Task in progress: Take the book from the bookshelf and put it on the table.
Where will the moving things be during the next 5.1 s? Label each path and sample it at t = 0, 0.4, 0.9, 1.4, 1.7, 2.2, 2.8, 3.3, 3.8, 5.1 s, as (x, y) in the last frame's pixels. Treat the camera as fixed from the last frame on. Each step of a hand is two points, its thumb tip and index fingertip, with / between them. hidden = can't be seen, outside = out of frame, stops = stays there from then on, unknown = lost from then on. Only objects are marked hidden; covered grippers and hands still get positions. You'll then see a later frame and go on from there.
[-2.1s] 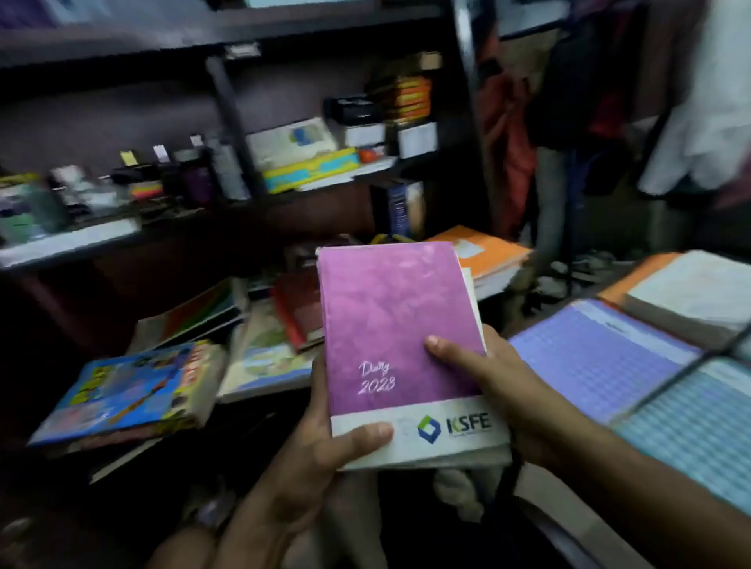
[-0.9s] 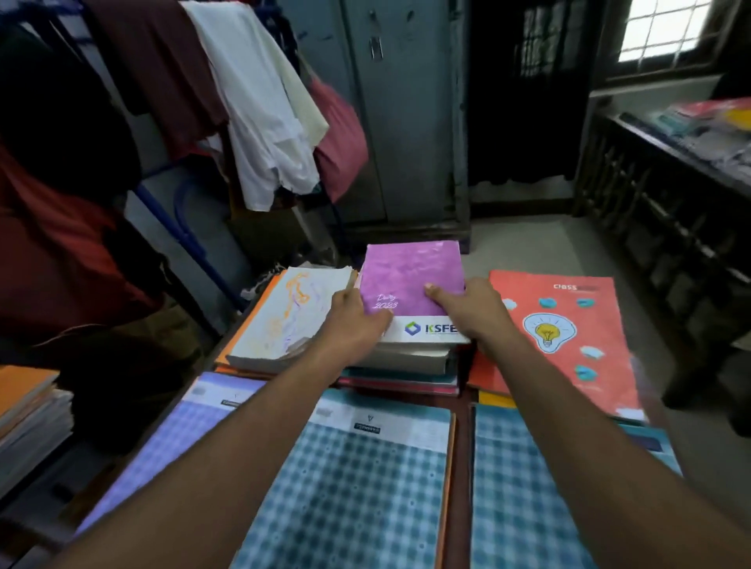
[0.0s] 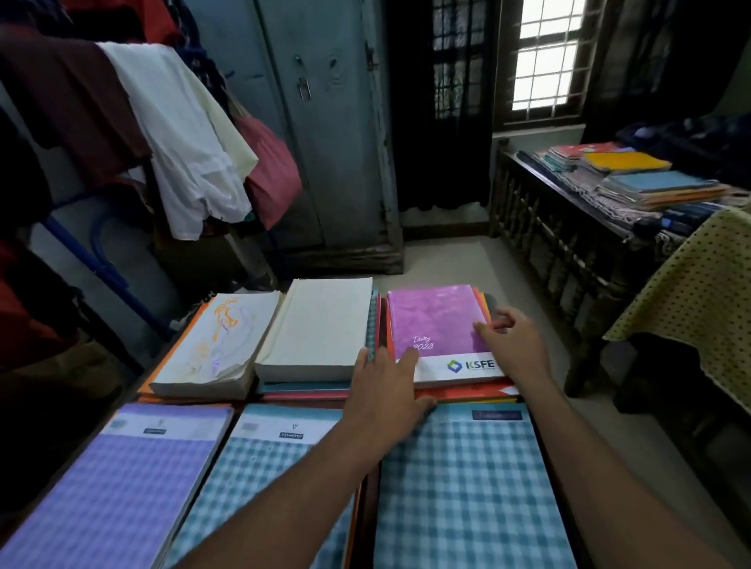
pink KSFE diary: (441, 333) (434, 327) hidden hidden hidden hidden (427, 342) stops
maroon business diary: hidden hidden hidden hidden hidden outside (162, 464) (271, 443) (315, 445) (300, 423)
red diary: hidden hidden hidden hidden hidden hidden outside (79, 508) (73, 520) (73, 520)
left hand: (439, 395)/(418, 350) (400, 375)/(408, 349) outside unknown
right hand: (474, 323)/(492, 314) (417, 340)/(418, 316) outside unknown

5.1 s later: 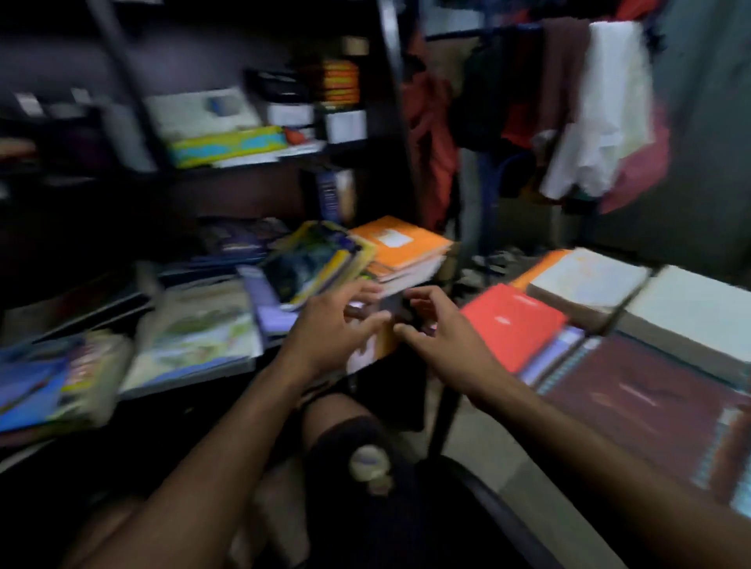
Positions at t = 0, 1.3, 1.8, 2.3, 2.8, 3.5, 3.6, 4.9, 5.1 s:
thick blue PSC book: (53, 381) (24, 380) (12, 386) (18, 395) (187, 285) outside outside hidden hidden
mathematics textbook: (197, 332) (197, 332) (197, 332) (197, 332) hidden hidden hidden (230, 323) (231, 321)
left hand: (392, 316)/(385, 291) outside outside/(20, 452) (21, 431)/outside (156, 336)/(118, 286) outside outside (206, 335)/(178, 327) (183, 336)/(162, 342)
right hand: (397, 330)/(406, 302) (76, 419)/(48, 368) outside/(5, 403) (53, 402)/(97, 361) (226, 315)/(240, 318) outside outside (245, 361)/(275, 342) (232, 339)/(260, 344)

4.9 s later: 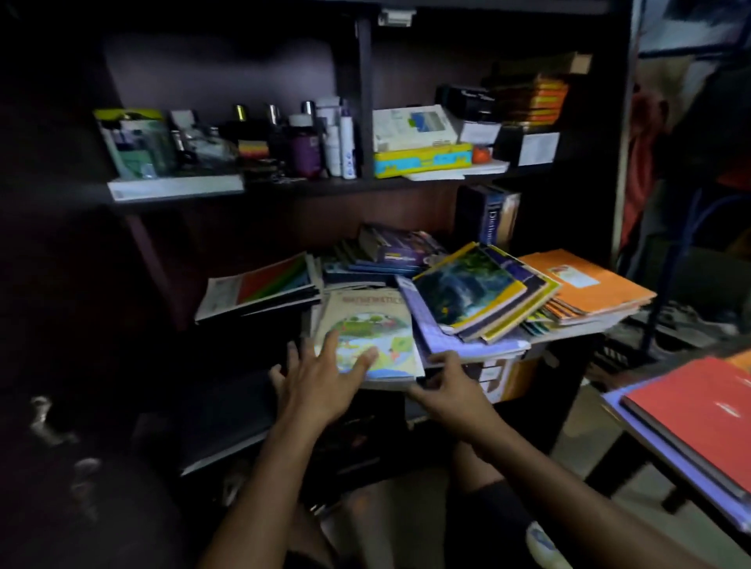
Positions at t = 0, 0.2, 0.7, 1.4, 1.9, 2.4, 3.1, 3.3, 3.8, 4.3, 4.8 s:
purple checked notebook: (444, 334) (444, 334) (444, 334) (432, 309) (465, 348) (675, 420) outside outside outside outside outside
orange notebook with label: hidden hidden hidden hidden hidden (587, 348) (674, 386) (684, 411) stops
mathematics textbook: (368, 333) (368, 331) (367, 330) (339, 324) stops
left hand: (370, 347)/(335, 330) (343, 342)/(318, 342) (364, 356)/(326, 330) (433, 360)/(408, 344) (453, 351)/(462, 352) (657, 420)/(675, 368) outside outside outside outside (502, 359)/(492, 347)
right hand: (403, 382)/(425, 367) (390, 356)/(409, 365) (424, 360)/(430, 370) (457, 327)/(456, 313) (492, 388)/(486, 368) outside outside outside unknown

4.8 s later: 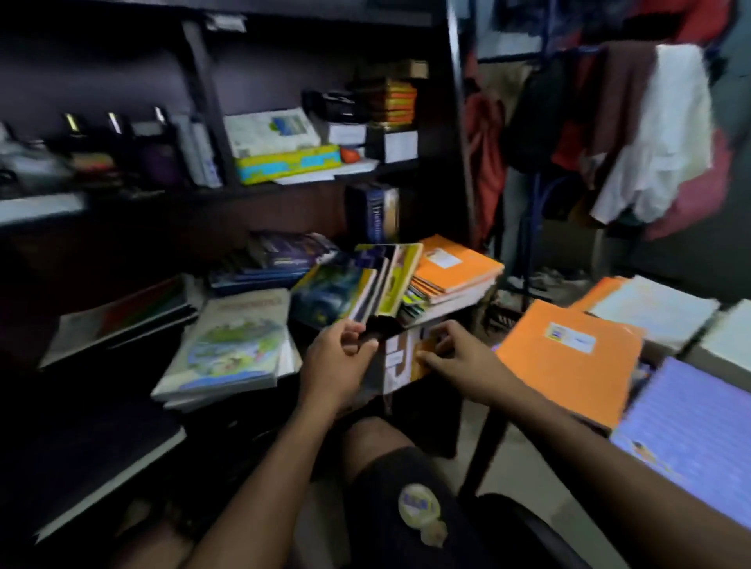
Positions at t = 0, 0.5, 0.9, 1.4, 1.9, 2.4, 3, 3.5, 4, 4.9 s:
mathematics textbook: (229, 343) (253, 342) (279, 348) (304, 339) (278, 304) (418, 273) (657, 286) (654, 295) outside outside
off-white textbook: hidden hidden (197, 336) (202, 303) (192, 278) (410, 295) (646, 313) (639, 325) (657, 291) (657, 291)
left hand: (375, 343)/(366, 334) (212, 340)/(180, 338) (236, 341)/(195, 344) (266, 391)/(206, 335) (254, 333)/(218, 304) (406, 289)/(379, 227) (657, 287)/(644, 275) (648, 290)/(612, 280) outside/(715, 329) (391, 293)/(384, 273)
right hand: (416, 356)/(429, 341) (276, 345)/(303, 331) (263, 341)/(289, 350) (306, 359)/(324, 317) (277, 315)/(294, 282) (436, 272)/(450, 261) (703, 283)/(700, 304) (702, 304)/(703, 316) outside (419, 317)/(427, 301)

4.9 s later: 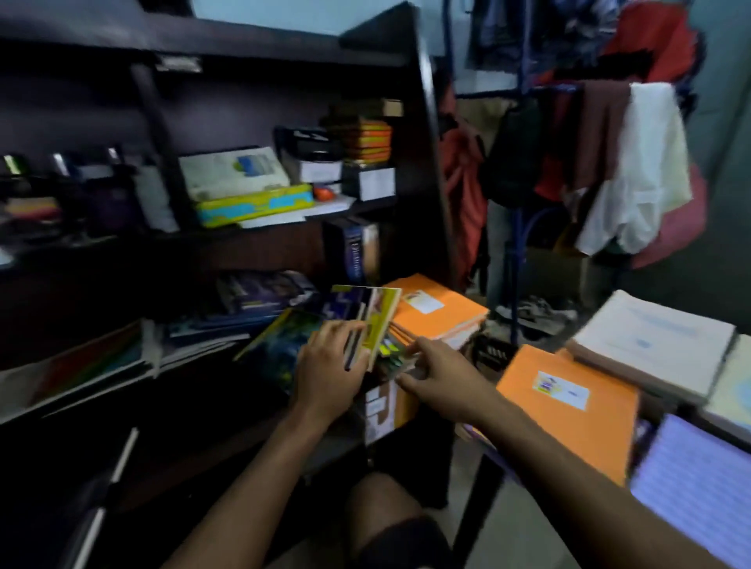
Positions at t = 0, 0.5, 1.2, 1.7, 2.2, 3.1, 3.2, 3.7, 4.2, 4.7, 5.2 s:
black diary: (59, 504) (59, 504) (76, 528) (138, 496) stops
blue papergrid notebook: (76, 373) (76, 373) (76, 373) (67, 374) (63, 361) (674, 354) (746, 412) outside outside outside outside
yellow papergrid notebook: hidden hidden hidden hidden hidden outside outside outside outside (602, 429) (575, 429)
red papergrid notebook: hidden hidden hidden hidden hidden hidden (653, 436) outside outside outside outside
left hand: (368, 351)/(361, 325) (295, 373)/(276, 350) (22, 521)/outside (121, 401)/(96, 351) (67, 372)/(86, 338) (616, 309)/(582, 265) (682, 348)/(612, 271) (722, 440)/outside (745, 447)/(732, 453) (560, 359)/(564, 343) (550, 412)/(527, 370)
right hand: (399, 378)/(408, 357) (285, 401)/(290, 390) (62, 547)/(107, 485) (137, 391)/(159, 361) (127, 334)/(139, 321) (741, 330)/outside outside outside outside outside outside

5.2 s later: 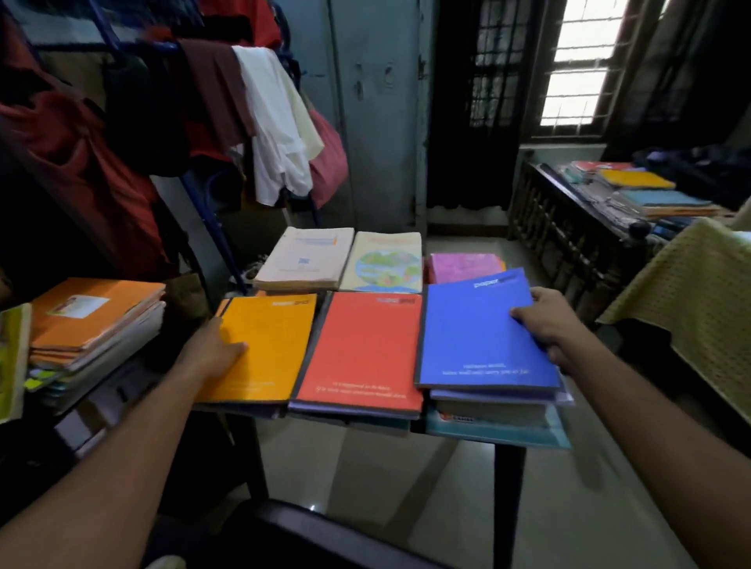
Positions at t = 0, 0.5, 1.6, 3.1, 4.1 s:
left hand: (246, 344)/(221, 322) (376, 377)/(361, 341) outside outside outside
right hand: (518, 317)/(510, 310) (531, 328)/(529, 318) (78, 411)/(71, 379) outside outside

